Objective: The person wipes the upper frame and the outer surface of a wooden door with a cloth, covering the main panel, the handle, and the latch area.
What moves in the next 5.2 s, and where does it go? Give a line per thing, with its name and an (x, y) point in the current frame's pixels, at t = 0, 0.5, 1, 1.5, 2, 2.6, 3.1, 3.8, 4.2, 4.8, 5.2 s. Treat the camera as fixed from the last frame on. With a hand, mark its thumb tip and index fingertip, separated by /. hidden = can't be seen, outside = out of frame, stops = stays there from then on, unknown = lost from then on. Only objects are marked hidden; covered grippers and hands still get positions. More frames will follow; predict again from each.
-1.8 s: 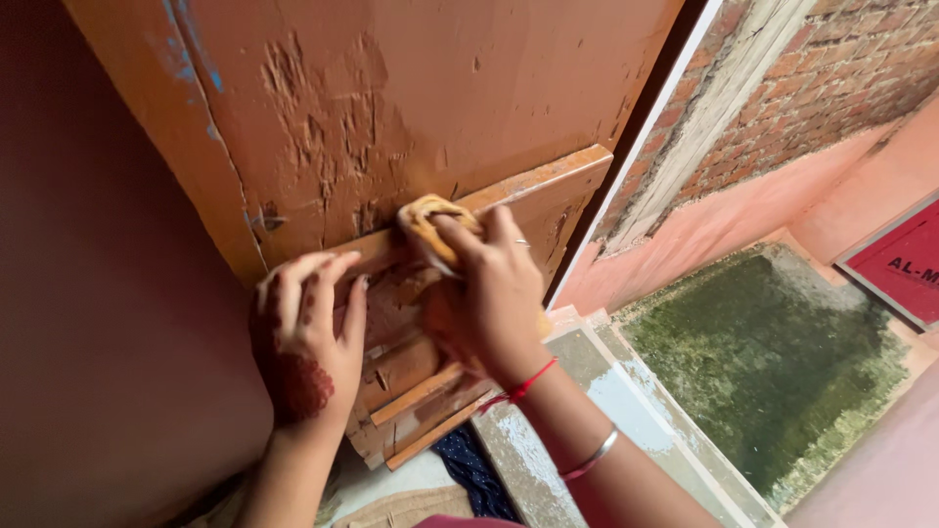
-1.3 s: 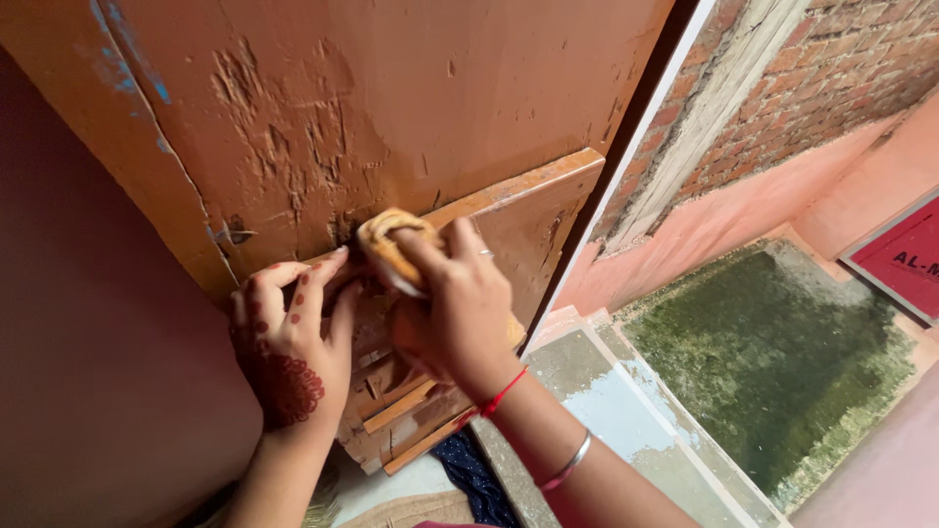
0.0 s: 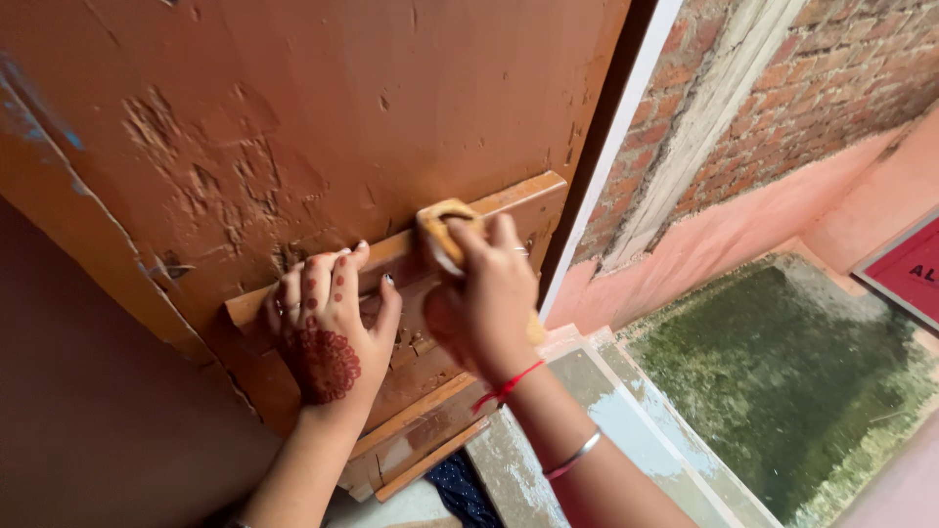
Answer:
orange cleaning cloth: (449, 252) (427, 258) (461, 239) (473, 233) (508, 228) (544, 224) (587, 324) (521, 280) (499, 264) (461, 88) outside
left hand: (384, 282)/(364, 250) (386, 286)/(374, 246) (396, 268)/(383, 234) (450, 259)/(436, 216) (446, 248)/(446, 209) (447, 248)/(446, 207) (444, 248)/(447, 212) (439, 264)/(442, 216) (393, 263)/(391, 220) (350, 27)/outside outside
right hand: (447, 271)/(445, 226) (427, 280)/(426, 233) (461, 251)/(465, 209) (469, 248)/(472, 205) (503, 234)/(510, 193) (545, 221)/(551, 175) (581, 283)/(584, 271) (528, 257)/(539, 209) (508, 248)/(512, 203) (469, 96)/outside outside

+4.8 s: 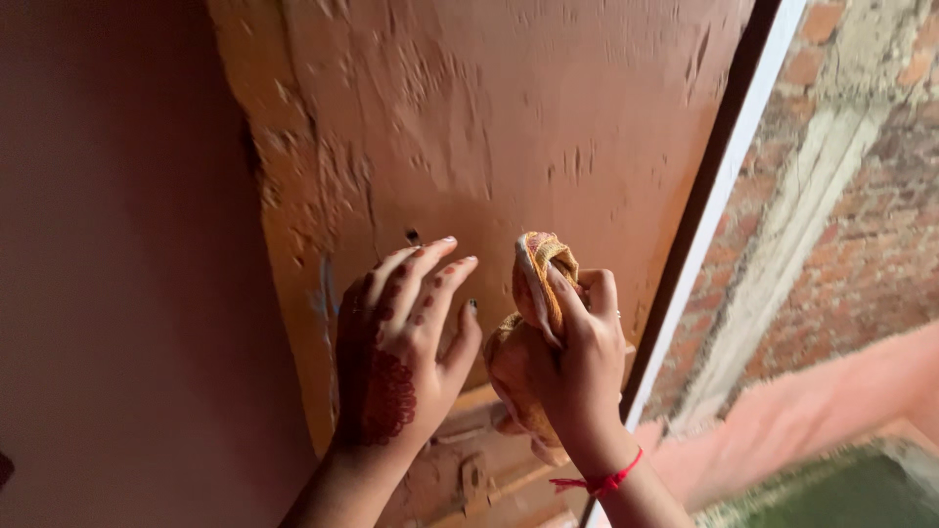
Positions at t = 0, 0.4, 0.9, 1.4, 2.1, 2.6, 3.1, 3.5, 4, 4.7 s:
orange cleaning cloth: (531, 323) (519, 196) outside outside outside outside outside outside outside outside
left hand: (465, 306)/(464, 259) (467, 180)/(453, 136) outside outside unknown
right hand: (536, 326)/(545, 265) (523, 228)/(523, 146) outside outside outside outside outside outside outside outside

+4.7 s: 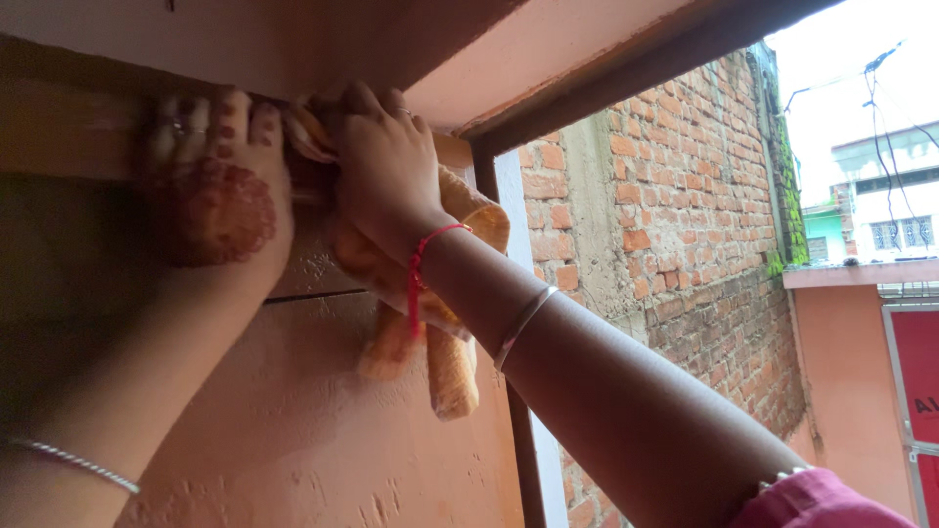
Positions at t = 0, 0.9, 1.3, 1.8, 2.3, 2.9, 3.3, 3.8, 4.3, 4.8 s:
orange cleaning cloth: (411, 279) (461, 275) (477, 284) (478, 288) (452, 327) (408, 354) (391, 379) (386, 384) (380, 384) (362, 393)
left hand: (275, 145)/(251, 109) (323, 172)/(274, 124) (327, 175)/(271, 123) (337, 178)/(276, 114) (340, 184)/(285, 118) (343, 183)/(293, 117) (338, 181)/(295, 122) (337, 207)/(339, 142) (335, 221)/(346, 176) (299, 225)/(331, 187)
right hand: (346, 150)/(315, 106) (414, 182)/(393, 134) (434, 169)/(418, 137) (448, 176)/(430, 143) (449, 232)/(471, 197) (410, 239)/(450, 226) (372, 254)/(398, 235) (340, 252)/(375, 237) (335, 255)/(366, 236) (310, 258)/(334, 212)

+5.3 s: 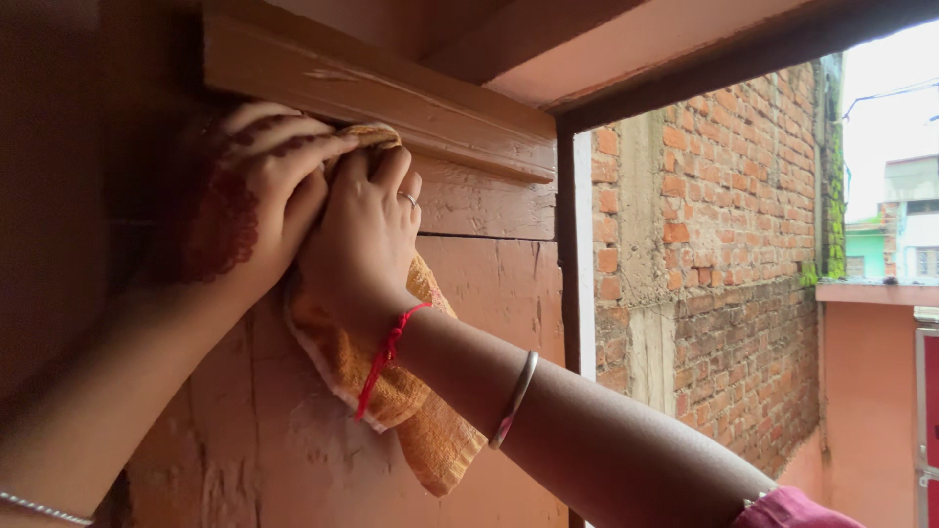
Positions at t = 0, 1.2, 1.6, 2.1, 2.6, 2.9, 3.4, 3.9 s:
orange cleaning cloth: (379, 352) (360, 363) (363, 485) outside outside outside outside outside
left hand: (314, 168)/(344, 136) (146, 284)/(143, 260) (172, 517)/(163, 452) outside outside outside outside outside
right hand: (319, 202)/(349, 155) (182, 284)/(178, 223) (188, 486)/(193, 393) outside outside outside outside outside

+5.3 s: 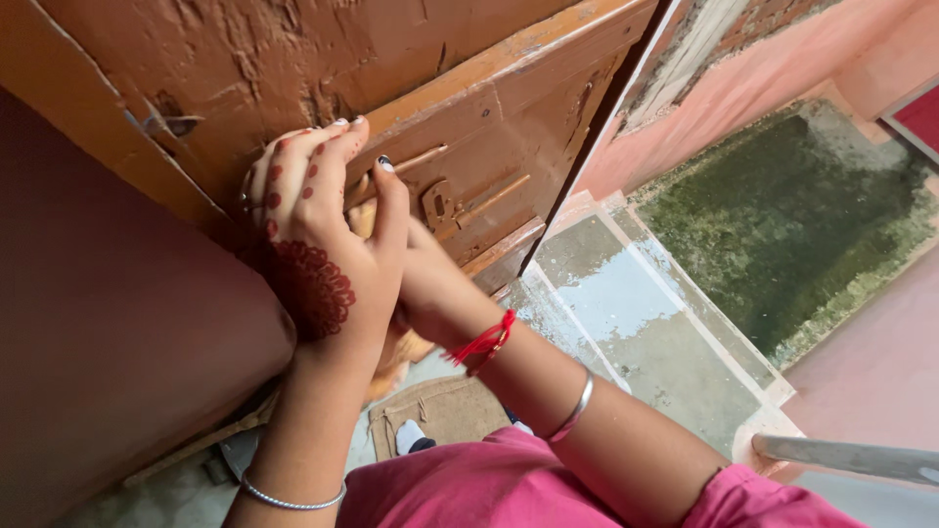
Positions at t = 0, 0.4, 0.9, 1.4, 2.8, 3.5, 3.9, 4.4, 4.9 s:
orange cleaning cloth: (393, 330) (442, 246) (456, 207) (487, 180) (539, 161) (561, 149) (519, 172) (585, 138) (509, 191)
left hand: (381, 166)/(363, 134) (392, 164)/(376, 123) (439, 142)/(418, 89) (440, 132)/(428, 80) (448, 129)/(442, 73) (448, 134)/(443, 73) (440, 139)/(436, 79) stops
right hand: (347, 242)/(338, 221) (437, 194)/(436, 171) (436, 186)/(440, 160) (497, 149)/(507, 116) (561, 104)/(576, 77) (588, 86)/(608, 48) (540, 126)/(555, 98) (602, 73)/(622, 29) (527, 125)/(540, 90)

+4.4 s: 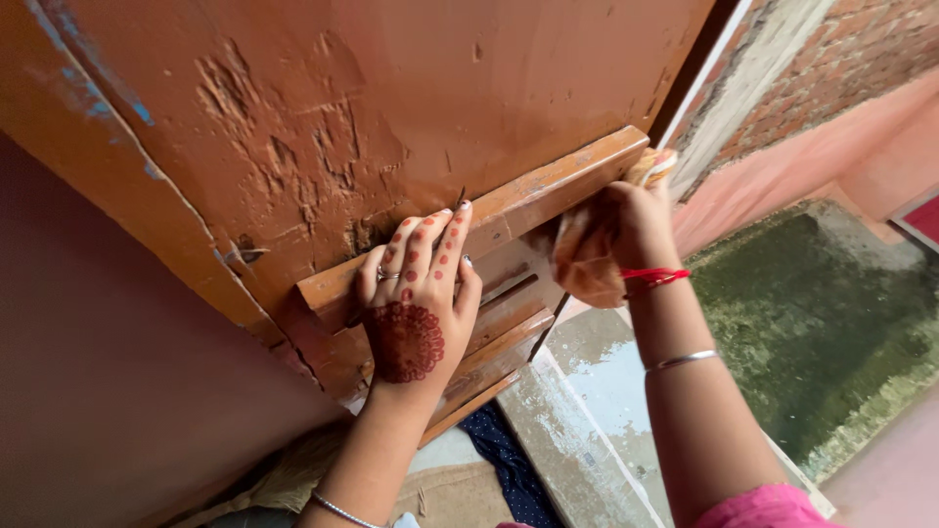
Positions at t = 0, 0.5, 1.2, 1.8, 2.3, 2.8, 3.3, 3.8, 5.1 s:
orange cleaning cloth: (594, 242) (522, 290) (496, 276) (437, 436) (436, 481) (458, 472) (475, 481) (495, 472) (424, 423)
left hand: (461, 257)/(461, 206) (460, 257)/(460, 211) (461, 267)/(458, 210) (460, 280)/(453, 224) (446, 355)/(451, 302) (424, 520)/(414, 433) outside/(387, 461) (392, 522)/(394, 467) (390, 441)/(391, 427)
right hand: (609, 187)/(625, 151) (540, 232)/(552, 201) (455, 288)/(486, 239) (392, 348)/(403, 289) (403, 420)/(396, 370) (474, 490)/(455, 394) (507, 496)/(490, 416) (516, 479)/(495, 442) (426, 455)/(409, 415)

